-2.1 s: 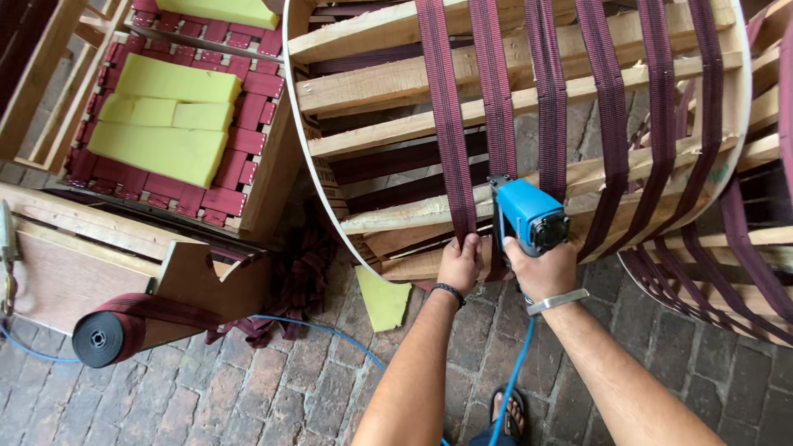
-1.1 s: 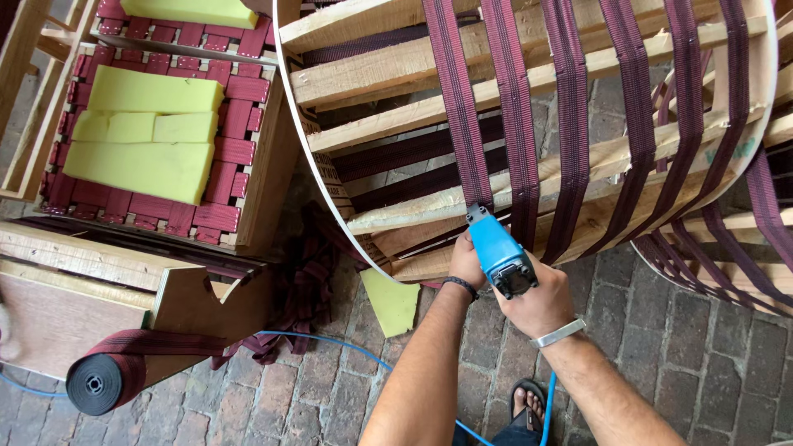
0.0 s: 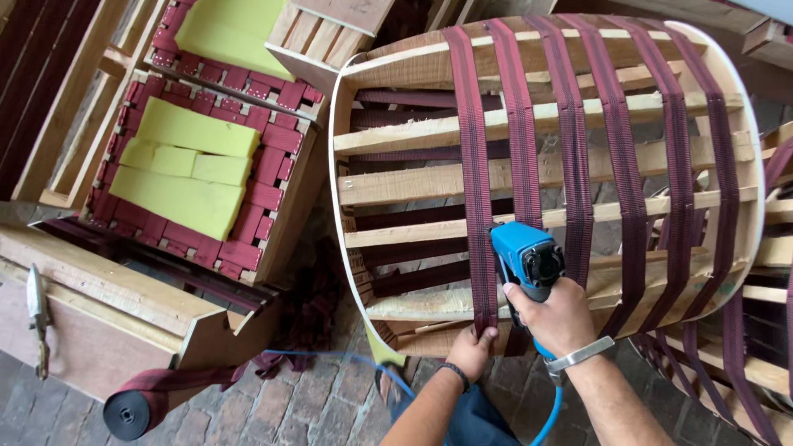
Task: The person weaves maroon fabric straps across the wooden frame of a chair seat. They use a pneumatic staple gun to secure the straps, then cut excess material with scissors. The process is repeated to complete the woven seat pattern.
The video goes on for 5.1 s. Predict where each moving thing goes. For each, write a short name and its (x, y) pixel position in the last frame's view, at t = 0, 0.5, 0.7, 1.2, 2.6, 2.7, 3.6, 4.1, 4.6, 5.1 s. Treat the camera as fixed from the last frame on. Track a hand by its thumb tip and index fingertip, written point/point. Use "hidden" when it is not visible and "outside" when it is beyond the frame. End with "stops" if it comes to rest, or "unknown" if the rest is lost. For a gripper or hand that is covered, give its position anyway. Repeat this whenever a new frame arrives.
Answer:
blue pneumatic staple gun: (525, 263) (527, 247) (532, 241) (545, 160) (543, 102) (562, 140) (313, 233) (136, 259) (122, 331) (122, 331)
maroon webbing strap: (476, 192) (487, 180) (492, 173) (491, 140) stops
blue air hose: (551, 415) (523, 410) (535, 393) (551, 327) (563, 251) (571, 279) (182, 375) (15, 384) (80, 444) (80, 444)
left hand: (497, 329)/(495, 341) (504, 326)/(502, 342) (515, 337)/(509, 344) (492, 258)/(478, 241) (472, 156)/(451, 159) (473, 158)/(450, 165) (103, 398)/(107, 397) (30, 412)/(2, 402) (127, 363)/(120, 350) (430, 386)/(423, 353)
right hand: (512, 289)/(519, 298) (506, 272)/(515, 277) (511, 269)/(519, 279) (528, 187)/(530, 188) (531, 132)/(540, 142) (546, 167)/(555, 177) (328, 221)/(326, 221) (137, 261)/(151, 254) (276, 315)/(280, 314) (543, 349)/(562, 323)

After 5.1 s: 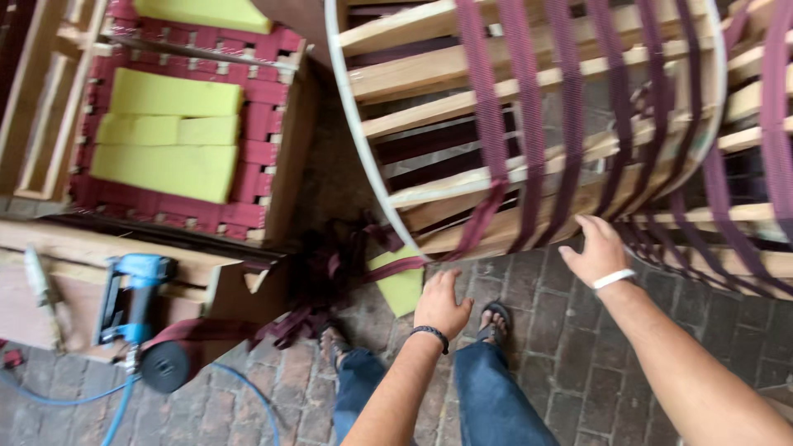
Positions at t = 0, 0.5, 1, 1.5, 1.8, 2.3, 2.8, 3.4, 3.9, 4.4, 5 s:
curved wooden chair frame: (527, 111) (516, 136) (530, 146) (614, 248) (595, 260) (575, 199) (537, 159) (538, 135) (520, 103) (504, 90) (501, 92)
maroon webbing strap: (486, 111) (486, 111) (486, 111) (486, 111) (486, 111) (407, 98) (329, 95) (367, 138) (446, 144) (424, 166) (429, 170)
left hand: (469, 301)/(457, 272) (472, 274)/(461, 238) (458, 295)/(459, 273) (501, 352)/(512, 305) (475, 296)/(477, 256) (409, 149)/(408, 141) (332, 139)/(328, 129) (393, 169)/(415, 175) (590, 221)/(612, 245) (569, 268)/(577, 283) (574, 265)/(584, 280)
right hand: (570, 251)/(586, 222) (574, 247)/(565, 228) (581, 286)/(577, 278) (694, 358)/(680, 355) (685, 282)/(671, 277) (605, 244)/(648, 154) (521, 228)/(532, 188) (481, 206)/(477, 118) (419, 111)/(404, 51) (417, 124)/(394, 58) (596, 257)/(551, 201)

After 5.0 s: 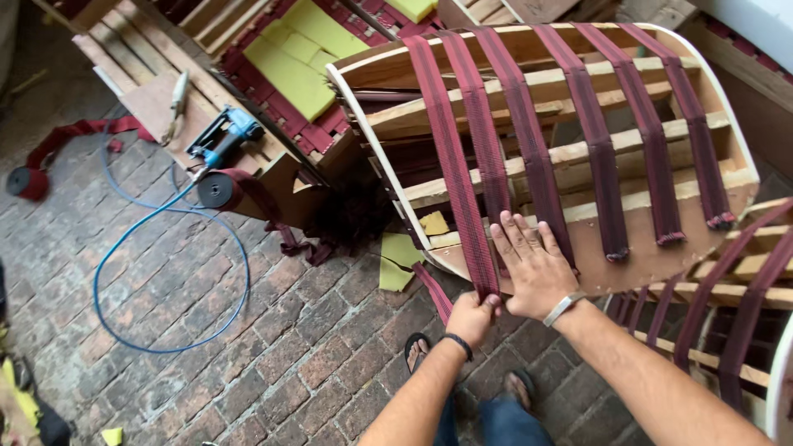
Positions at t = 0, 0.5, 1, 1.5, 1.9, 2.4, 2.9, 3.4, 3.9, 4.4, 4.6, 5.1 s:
blue pneumatic staple gun: (224, 136) (224, 136) (224, 136) (224, 136) (224, 136) (224, 136) (237, 77) (290, 29) (483, 292) (451, 274) (439, 272) (450, 251)
curved wooden chair frame: (551, 155) (540, 144) (526, 140) (526, 151) (430, 152) (514, 152) stops
maroon webbing strap: (454, 167) (433, 165) (428, 166) (473, 157) (494, 154) (431, 287) (426, 297) (522, 240) (452, 155) (465, 162) (464, 156) (478, 148)
blue air hose: (130, 230) (130, 230) (130, 230) (130, 230) (130, 230) (130, 230) (153, 204) (210, 242) (399, 367) (389, 366) (385, 361) (356, 413)
left hand: (500, 298)/(499, 314) (490, 334)/(502, 355) (469, 329)/(479, 347) (486, 287)/(489, 282) (462, 302)/(471, 293) (375, 245)/(378, 251) (361, 239)/(364, 245) (434, 267)/(435, 274) (436, 266)/(439, 259) (434, 267)/(435, 265) (430, 263)/(434, 263) (267, 379)/(269, 367)
right hand: (511, 291)/(504, 227) (464, 257)/(468, 203) (458, 266)/(458, 205) (500, 282)/(490, 215) (343, 233)/(342, 222) (217, 96)/(237, 112) (232, 76)/(236, 82) (295, 40)/(303, 39) (457, 314)/(465, 321) (426, 298)/(429, 282) (418, 294)/(422, 281) (431, 279)/(433, 266)

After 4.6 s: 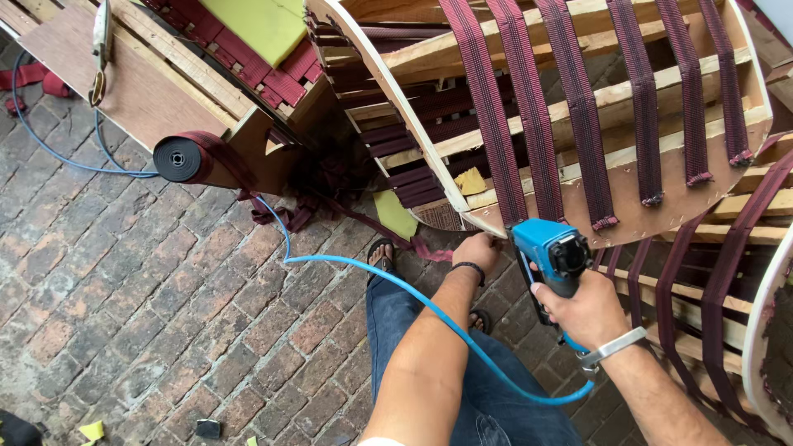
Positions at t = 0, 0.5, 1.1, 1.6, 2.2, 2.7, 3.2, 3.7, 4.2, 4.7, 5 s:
blue pneumatic staple gun: (548, 263) (555, 239) (582, 157) (570, 139) (590, 52) (556, 33) outside outside outside outside outside
curved wooden chair frame: (545, 111) (545, 111) (572, 112) (580, 108) (573, 123) (575, 115) (570, 138) (575, 142) (583, 140) (584, 148) (581, 146)
maroon webbing strap: (489, 118) (504, 108) (504, 108) (504, 108) (504, 108) (504, 108) (504, 108) (504, 108) (504, 108) (514, 104) (508, 102)
blue air hose: (471, 347) (454, 401) (478, 323) (491, 286) (499, 231) (422, 160) (464, 147) (466, 146) (466, 140) (484, 165) (493, 166)
left hand: (500, 243)/(499, 242) (340, 376)/(335, 362) (481, 142)/(491, 110) (477, 145)/(491, 119) (466, 51)/(473, 47) outside (445, 30)/outside (444, 35)/outside (449, 33)/outside outside outside
right hand: (537, 290)/(536, 274) (547, 272)/(540, 256) (567, 177)/(572, 183) (562, 160)/(574, 154) (580, 69)/(588, 74) (546, 41)/(548, 43) outside outside outside outside outside

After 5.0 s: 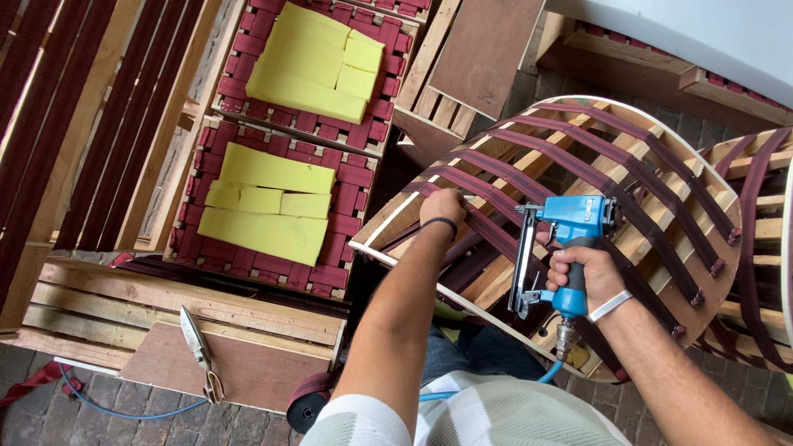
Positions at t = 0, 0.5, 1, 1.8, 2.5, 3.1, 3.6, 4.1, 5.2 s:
blue pneumatic staple gun: (566, 238) (559, 232) (561, 228) (558, 231) (551, 232) (473, 203) (473, 199) (544, 221) (585, 374)
curved wooden chair frame: (564, 235) (565, 237) (564, 234) (569, 231) (569, 231) (551, 226) (548, 235) (495, 250) (495, 250)
maroon webbing strap: (488, 230) (490, 234) (487, 238) (478, 241) (471, 236) (454, 203) stops
blue air hose: (546, 375) (549, 372) (554, 363) (555, 358) (555, 361) (510, 354) (511, 357) (486, 366) outside
left hand: (463, 209)/(465, 208) (473, 218)/(471, 217) (466, 214)/(464, 213) (464, 221)/(463, 217) (450, 210)/(446, 211) (413, 230)/(412, 231) (419, 234)/(417, 238) (472, 251)/(470, 231) outside
right hand: (558, 255)/(541, 240) (549, 249)/(535, 239) (556, 246)/(537, 234) (553, 246)/(537, 235) (546, 250)/(533, 239) (478, 226)/(486, 230) (474, 223)/(480, 226) (534, 238)/(512, 221) outside/(613, 440)

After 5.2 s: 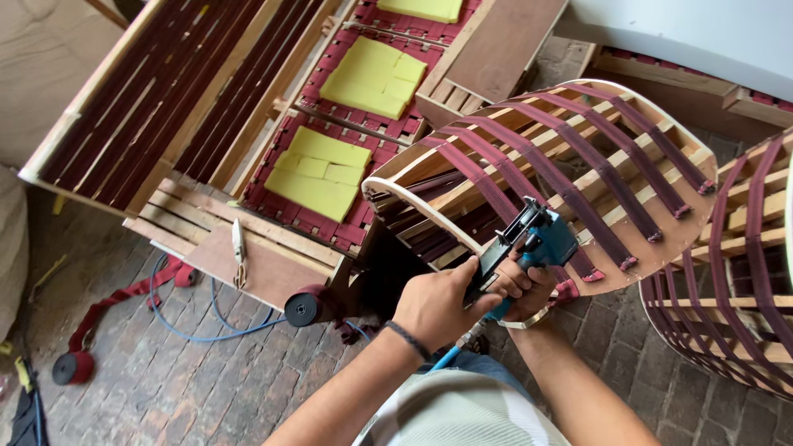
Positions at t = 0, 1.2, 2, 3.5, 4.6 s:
blue pneumatic staple gun: (525, 248) (327, 262) (313, 257) stops
large metal scissors: (239, 253) (239, 253) (239, 253) (239, 253) (331, 213)
blue air hose: (444, 359) (116, 390) (198, 321) (216, 332) (229, 322)
left hand: (492, 298)/(473, 264) (255, 323)/(268, 334) (277, 298)/(277, 293) (293, 286)/(291, 283) (344, 235)/(346, 243)
right hand: (537, 271)/(518, 252) (293, 259)/(293, 257) (344, 272)/(343, 279) (360, 256)/(356, 258) (383, 256)/(381, 250)

